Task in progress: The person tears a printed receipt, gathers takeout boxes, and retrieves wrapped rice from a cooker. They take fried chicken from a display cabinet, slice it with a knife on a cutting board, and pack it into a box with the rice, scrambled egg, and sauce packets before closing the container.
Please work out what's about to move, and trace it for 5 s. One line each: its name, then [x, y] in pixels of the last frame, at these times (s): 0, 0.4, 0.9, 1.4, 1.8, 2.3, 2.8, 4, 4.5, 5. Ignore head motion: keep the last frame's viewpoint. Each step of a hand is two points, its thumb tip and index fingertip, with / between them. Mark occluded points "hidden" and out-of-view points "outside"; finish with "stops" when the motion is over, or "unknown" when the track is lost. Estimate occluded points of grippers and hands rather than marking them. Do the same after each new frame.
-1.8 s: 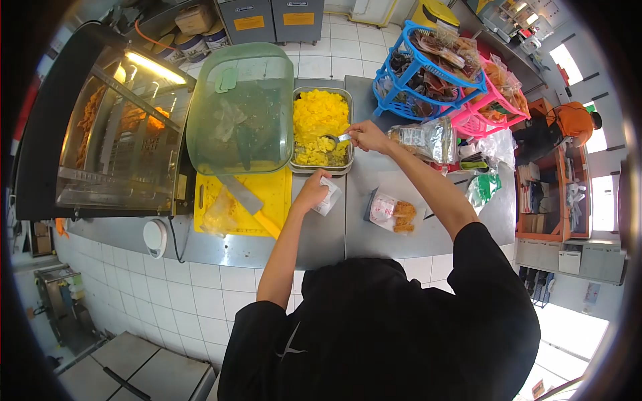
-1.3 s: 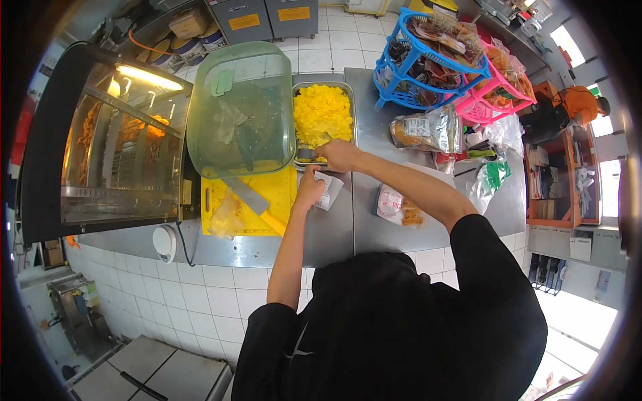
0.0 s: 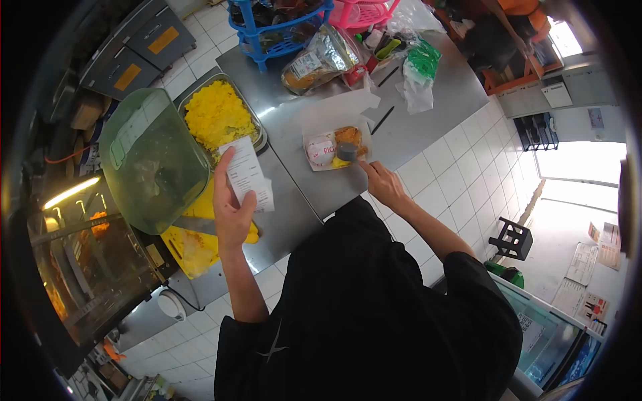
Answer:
metal serving scoop: [353, 156] [314, 125] [239, 141] stops
printed paper receipt: [247, 175] [227, 208] [305, 203] [395, 139] [391, 137] [391, 137] [398, 130] [402, 114] stops
black pen: [382, 120] [382, 120] [382, 120] [413, 121] [409, 139] [407, 140] [381, 117] [388, 119] stops
brown sauce packet: hidden hidden hidden hidden hidden hidden hidden outside outside [329, 147]
left hand: [251, 195]/[232, 151] [237, 231]/[202, 185] [312, 219]/[296, 172] [397, 144]/[394, 114] [397, 151]/[390, 115] [397, 151]/[384, 117] [407, 146]/[392, 136] [286, 28]/[283, 35] [291, 43]/[289, 44] [301, 33]/[292, 33]
right hand: [371, 177]/[362, 162] [331, 140]/[324, 132] [364, 112]/[361, 106] [424, 129]/[425, 128] [410, 135]/[411, 134] [406, 137]/[407, 136] [392, 125]/[395, 111] outside outside [355, 117]/[357, 108]

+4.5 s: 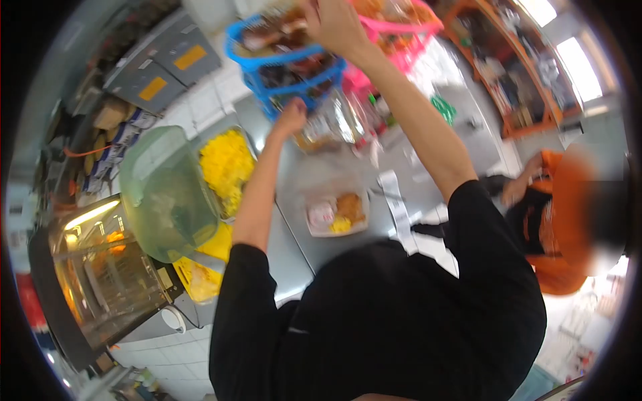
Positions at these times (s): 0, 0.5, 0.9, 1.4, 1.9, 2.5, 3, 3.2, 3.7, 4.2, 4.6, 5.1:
printed paper receipt: [397, 211] [397, 211] [397, 211] [394, 191] [398, 220] stops
orange takeout box: [337, 214] [337, 214] [337, 214] [337, 214] [334, 216] [333, 214] [334, 216] [334, 218] [332, 218] [332, 224] [330, 239] [330, 242]
brown sauce packet: [304, 14] [328, 215] [331, 203] [331, 203] [331, 203] [331, 203] [331, 203] [331, 203] [331, 203] [331, 203] hidden hidden
green sauce packet: hidden hidden [309, 89] [343, 220] [343, 220] [343, 220] [343, 220] [343, 220] [343, 220] [343, 220] [343, 220] hidden
left hand: [303, 104]/[301, 103] [317, 84]/[309, 81] [308, 93]/[303, 94] [324, 205]/[319, 193] [308, 211]/[307, 206] [299, 201]/[295, 196] [302, 203]/[301, 197] [303, 207]/[302, 201] [301, 212]/[299, 204] [302, 224]/[306, 214] [302, 243]/[307, 235] [299, 259]/[306, 251]
right hand: [307, 2]/[309, 1] [347, 207]/[351, 197] [394, 206]/[398, 199] [390, 191]/[393, 181] [350, 200]/[348, 197] [360, 201]/[369, 194] [362, 192]/[370, 202] [363, 206]/[375, 213] [361, 203]/[366, 210] [361, 216]/[358, 199] [359, 235]/[360, 229] [357, 236]/[356, 218]

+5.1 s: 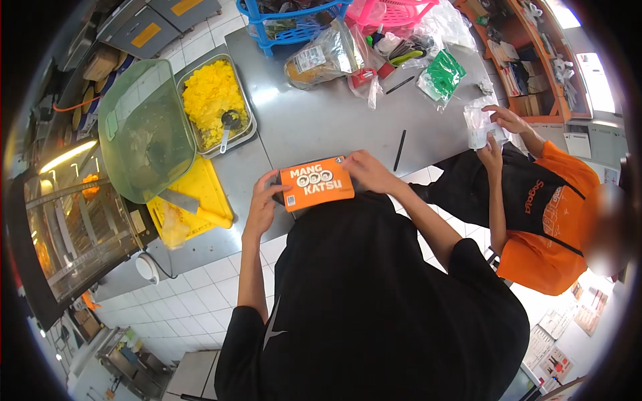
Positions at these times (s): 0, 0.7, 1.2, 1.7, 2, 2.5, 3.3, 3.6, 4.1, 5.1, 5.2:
orange takeout box: [316, 183] [316, 184] [317, 184] [316, 185] [321, 190] [320, 182] [412, 146] [454, 141] [457, 130] stops
left hand: [278, 196]/[287, 187] [295, 189]/[279, 183] [286, 189]/[287, 180] [297, 195]/[282, 177] [313, 209]/[312, 177] [318, 202]/[317, 177] [325, 176]/[321, 154] [334, 186]/[338, 176] [334, 198]/[338, 189] [317, 216]/[317, 212] [309, 224]/[311, 220]
right hand: [346, 176]/[347, 157] [335, 182]/[357, 158] [340, 176]/[352, 162] [326, 190]/[343, 167] [334, 204]/[322, 174] [331, 203]/[320, 186] [412, 182]/[424, 136] [454, 142]/[465, 126] [449, 120]/[479, 122] [379, 164]/[384, 152] [387, 161]/[397, 148]

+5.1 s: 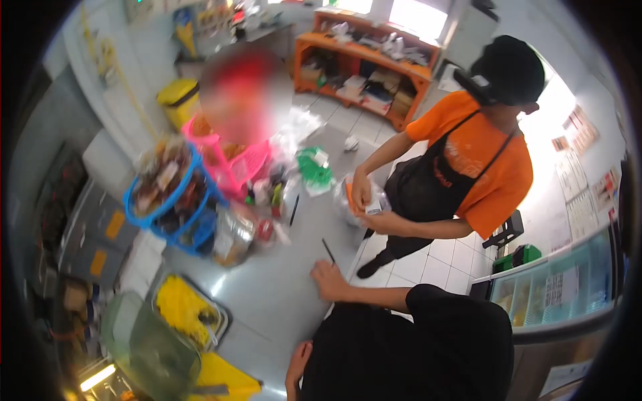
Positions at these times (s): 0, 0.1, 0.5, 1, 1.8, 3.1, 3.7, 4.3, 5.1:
black pen: [329, 253] [327, 250] [289, 261] [279, 260] stops
translucent green food cover: [148, 346] [148, 346] [148, 346] [148, 346] [150, 346] [185, 332] [198, 329] stops
left hand: [309, 344]/[309, 341] [309, 353]/[309, 349] [298, 362]/[298, 360] [283, 358]/[291, 363] [124, 333]/[105, 339] [166, 318]/[158, 323] [178, 317]/[169, 317] [301, 374]/[295, 370] [335, 333]/[328, 335]
right hand: [321, 279]/[317, 269] [325, 272]/[324, 258] [296, 262]/[291, 259] [267, 296]/[274, 294] [291, 325]/[304, 321] [308, 326]/[314, 322] [309, 323]/[316, 325] [319, 325]/[319, 330] [419, 354]/[416, 359]

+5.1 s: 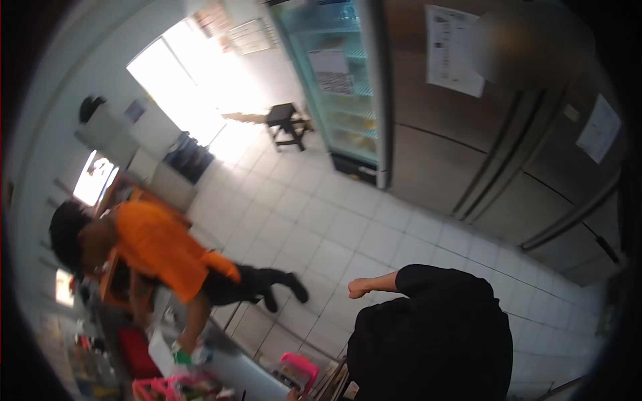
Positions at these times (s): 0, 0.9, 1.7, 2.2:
left hand: [301, 382]/[305, 385] [406, 350]/[408, 351] [509, 312]/[508, 307] unknown
right hand: [354, 295]/[361, 297] [418, 271]/[418, 279] [424, 339]/[431, 335] [516, 380]/[511, 374]

